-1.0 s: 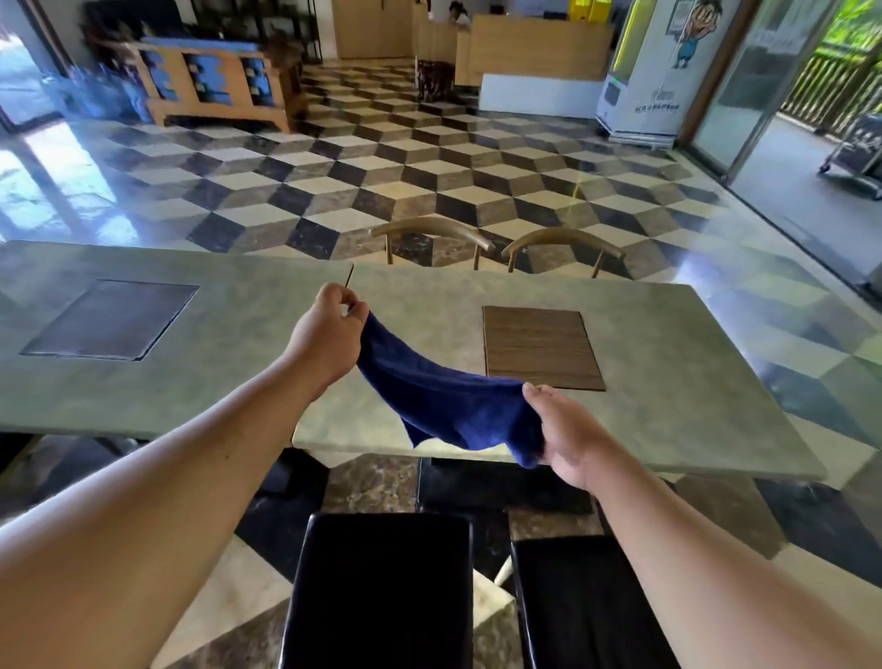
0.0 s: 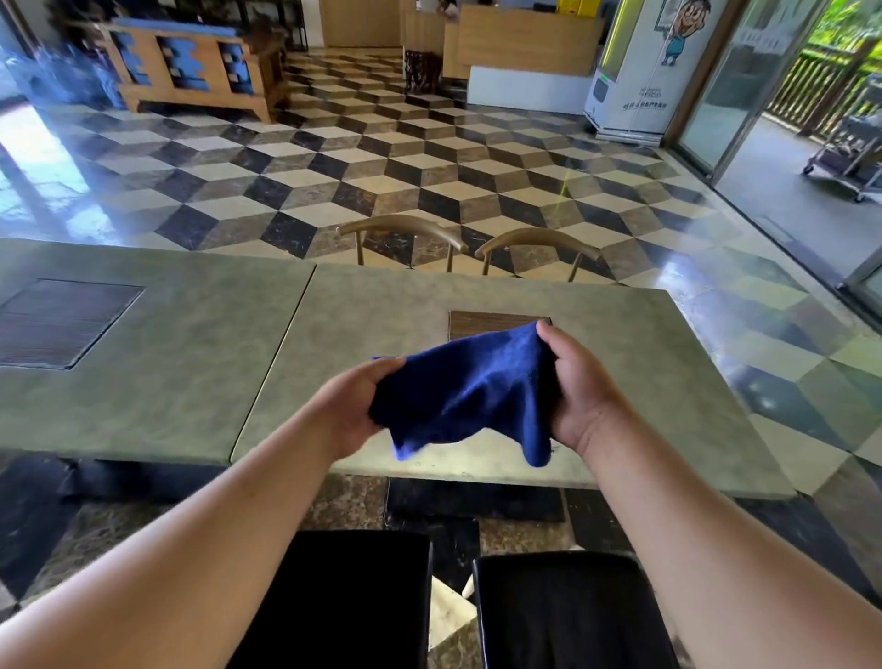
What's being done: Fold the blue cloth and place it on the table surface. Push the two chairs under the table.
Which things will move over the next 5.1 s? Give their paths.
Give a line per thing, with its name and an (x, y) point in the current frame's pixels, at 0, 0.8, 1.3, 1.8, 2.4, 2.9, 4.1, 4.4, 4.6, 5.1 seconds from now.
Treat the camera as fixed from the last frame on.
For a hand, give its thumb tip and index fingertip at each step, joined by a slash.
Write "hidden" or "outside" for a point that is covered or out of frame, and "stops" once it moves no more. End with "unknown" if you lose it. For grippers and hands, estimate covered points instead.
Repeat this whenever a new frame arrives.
blue cloth: (469, 390) (420, 423) (423, 448) (463, 424) (481, 439) stops
wooden chair with black seat: (342, 618) (342, 618) (342, 618) (342, 618) (342, 618) (342, 618) (342, 618) (334, 642) (336, 630) (342, 574)
left hand: (404, 365)/(414, 370) (346, 367)/(323, 388) (423, 394)/(433, 402) (441, 420)/(449, 390) (461, 422)/(464, 418) (465, 474)/(467, 439) outside outside outside outside
right hand: (533, 324)/(500, 344) (503, 399)/(508, 414) (416, 405)/(436, 405) (485, 397)/(479, 389) (519, 420)/(514, 418) (482, 467)/(483, 434) outside outside outside outside

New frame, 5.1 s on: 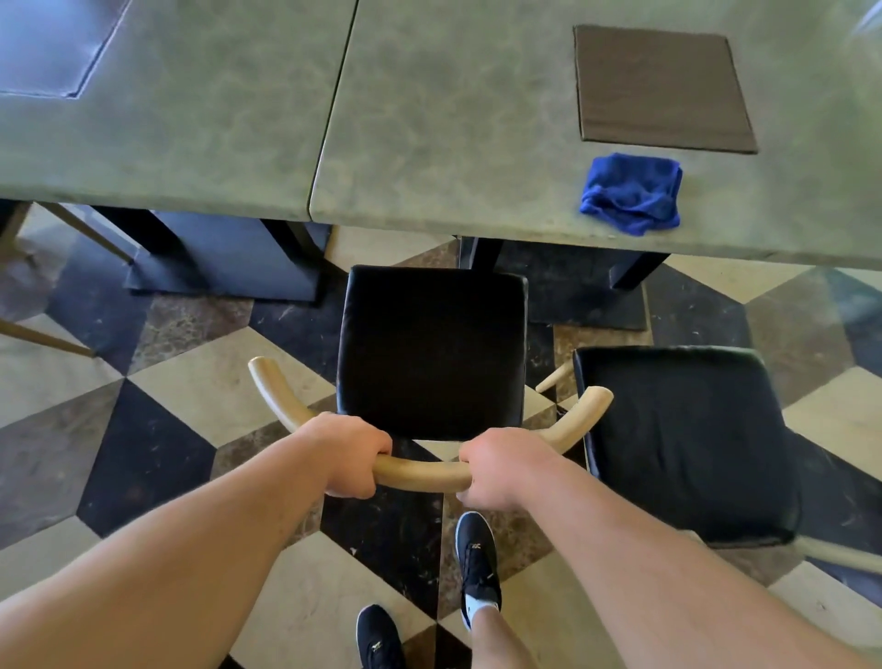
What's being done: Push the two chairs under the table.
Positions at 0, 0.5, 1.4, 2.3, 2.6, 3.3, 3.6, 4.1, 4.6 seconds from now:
wooden chair with black seat: (431, 359) (434, 336) stops
wooden chair with black seat: (689, 448) (689, 448) (689, 448) (696, 457) (686, 445) (670, 374) (668, 354) stops
left hand: (374, 485)/(388, 468) (375, 437)/(389, 422) (708, 581)/(684, 449) outside/(813, 637) (788, 628)/(792, 606) (740, 487)/(748, 475) (740, 459)/(746, 443) (681, 414)/(669, 346) (575, 399)/(573, 384)
right hand: (461, 493)/(471, 479) (459, 448)/(470, 437) (740, 618)/(748, 475) outside outside (874, 511)/(867, 495) (871, 471)/(874, 460) (828, 480)/(790, 417) (698, 408)/(685, 382)

